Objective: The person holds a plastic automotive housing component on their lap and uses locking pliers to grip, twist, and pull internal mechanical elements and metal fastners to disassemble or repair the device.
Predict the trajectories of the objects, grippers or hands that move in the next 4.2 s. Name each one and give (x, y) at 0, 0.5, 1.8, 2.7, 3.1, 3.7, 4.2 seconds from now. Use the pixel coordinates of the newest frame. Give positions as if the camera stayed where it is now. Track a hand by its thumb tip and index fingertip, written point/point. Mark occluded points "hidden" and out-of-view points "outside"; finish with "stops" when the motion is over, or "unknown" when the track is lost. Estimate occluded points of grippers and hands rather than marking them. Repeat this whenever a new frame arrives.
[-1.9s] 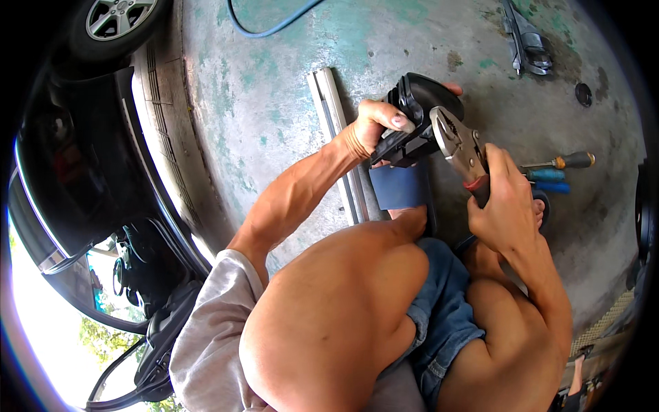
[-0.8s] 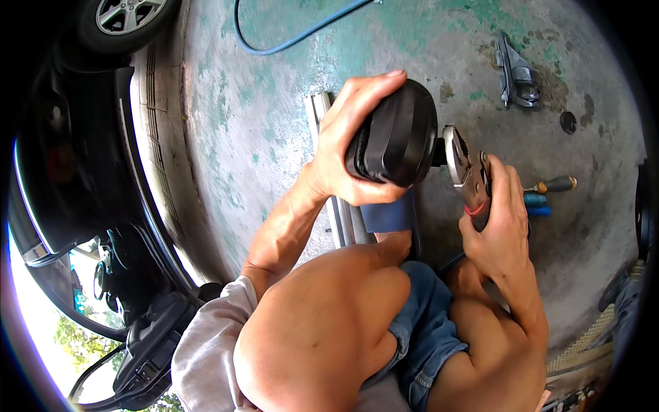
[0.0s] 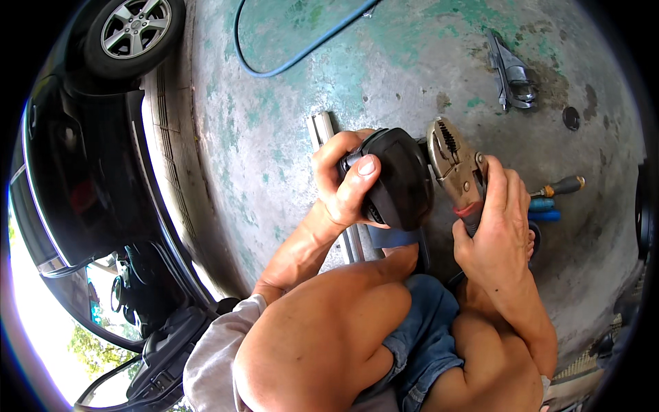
black plastic housing: (393, 178) (386, 184) (386, 176) (415, 167) (423, 171) (428, 161) (408, 153)
left hand: (385, 183)/(364, 155) (355, 168)/(366, 160) (350, 163)/(366, 147) (414, 184)/(417, 145) (419, 191)/(426, 152) (423, 187)/(426, 121) (414, 182)/(406, 118)
right hand: (464, 218)/(488, 154) (462, 220)/(481, 154) (465, 218)/(480, 152) (460, 198)/(472, 168) (460, 202)/(472, 174) (466, 211)/(469, 187) (460, 217)/(462, 198)

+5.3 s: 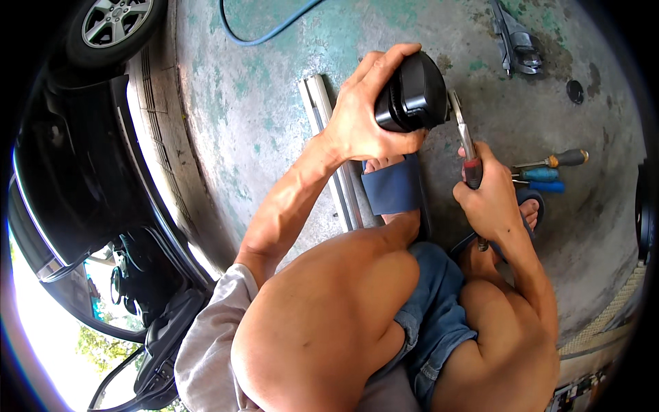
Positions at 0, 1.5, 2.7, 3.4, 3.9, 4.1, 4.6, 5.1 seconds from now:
black plastic housing: (414, 93) (396, 109) (391, 132) (404, 100) (396, 115) (398, 126) (410, 122) (414, 94)
locking pliers with red and black handles: (470, 154) (460, 148) (452, 175) (467, 147) (465, 158) (456, 172) (480, 160) (479, 151)
left hand: (411, 129)/(410, 48) (406, 141)/(381, 60) (374, 152)/(415, 99) (419, 128)/(407, 62) (407, 132)/(409, 70) (379, 142)/(430, 94) (417, 138)/(428, 76) (425, 134)/(425, 60)
right hand: (466, 181)/(466, 151) (465, 178)/(474, 134) (464, 198)/(466, 153) (465, 170)/(466, 135) (471, 180)/(472, 141) (468, 178)/(466, 132) (480, 166)/(480, 120) (477, 174)/(482, 141)

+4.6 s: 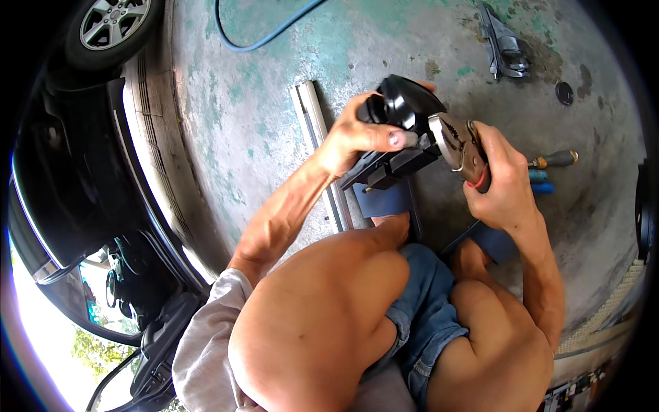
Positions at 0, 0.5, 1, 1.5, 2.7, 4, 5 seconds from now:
black plastic housing: (402, 129) (406, 101) (411, 120) (428, 108) (408, 117) (413, 137) (406, 153)
locking pliers with red and black handles: (471, 165) (470, 156) (476, 151) (473, 155) (478, 187) (475, 169) (455, 190)
left hand: (408, 145)/(420, 84) (416, 140)/(417, 68) (414, 132)/(434, 81) (430, 141)/(445, 77) (411, 162)/(425, 68) (417, 151)/(430, 116) (382, 162)/(441, 129)
right hand: (470, 171)/(470, 126) (468, 179)/(473, 146) (479, 169)/(478, 123) (475, 184)/(481, 158) (469, 202)/(482, 139) (474, 186)/(490, 129) (471, 197)/(470, 148)

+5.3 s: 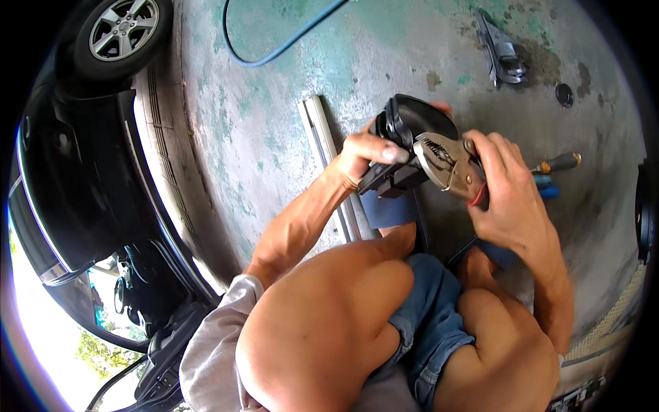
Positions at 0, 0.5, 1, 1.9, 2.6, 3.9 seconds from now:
black plastic housing: (407, 139) (412, 117) (401, 118) (400, 120) (406, 114) (408, 111)
locking pliers with red and black handles: (465, 179) (489, 185) (474, 175) (471, 176) (478, 163) (468, 160)
left hand: (391, 155)/(441, 114) (416, 161)/(413, 63) (410, 165)/(404, 68) (411, 166)/(397, 71) (417, 150)/(400, 62) (420, 153)/(412, 84)
right hand: (480, 189)/(471, 133) (481, 202)/(488, 145) (479, 192)/(484, 133) (478, 190)/(480, 128) (474, 176)/(483, 135) (470, 178)/(469, 144)

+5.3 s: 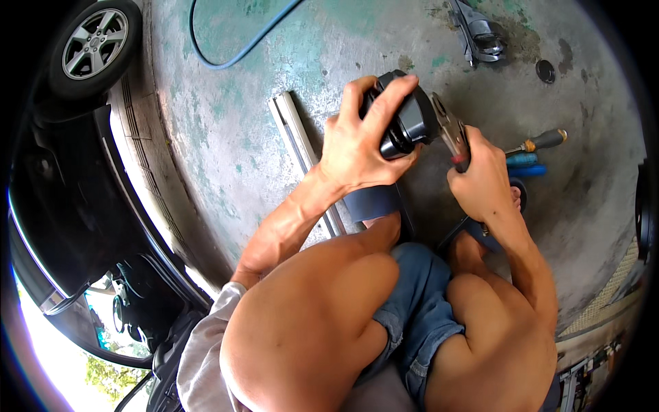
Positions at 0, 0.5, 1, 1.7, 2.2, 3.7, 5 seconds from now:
black plastic housing: (405, 116) (396, 132) (420, 101) (411, 140) (416, 154) (406, 102) (412, 133)
locking pliers with red and black handles: (456, 146) (470, 149) (467, 140) (477, 158) (485, 163) (484, 174) (469, 161)
left hand: (408, 143)/(405, 76) (371, 131)/(435, 110) (421, 131)/(424, 64) (384, 127)/(438, 156) (390, 136)/(456, 160) (416, 157)/(408, 42) (410, 141)/(411, 96)
right hand: (459, 163)/(463, 144) (469, 151)/(461, 100) (467, 164)/(472, 138) (481, 157)/(472, 103) (499, 157)/(477, 102) (481, 183)/(485, 121) (463, 172)/(478, 115)

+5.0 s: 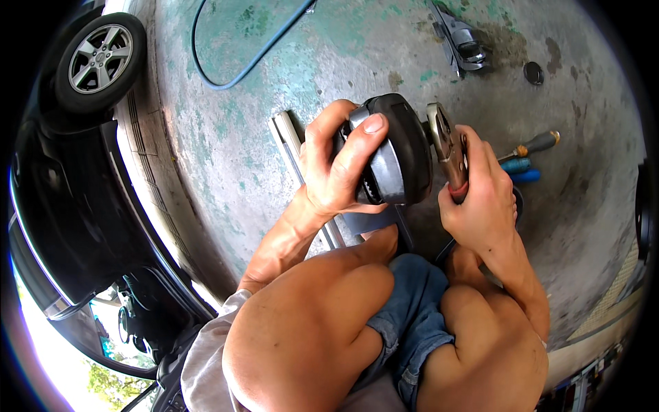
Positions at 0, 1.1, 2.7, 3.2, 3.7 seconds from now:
black plastic housing: (391, 150) (384, 148) (402, 148) (381, 136) (381, 124)
locking pliers with red and black handles: (455, 173) (451, 175) (481, 151) (478, 158) (465, 148)
left hand: (394, 158)/(384, 117) (375, 167)/(411, 117) (397, 101)/(431, 134) (360, 190)/(367, 85) (363, 112)/(363, 85)
right hand: (451, 184)/(461, 127) (464, 177)/(449, 132) (473, 165)/(461, 123) (462, 180)/(463, 164) (446, 165)/(445, 133)

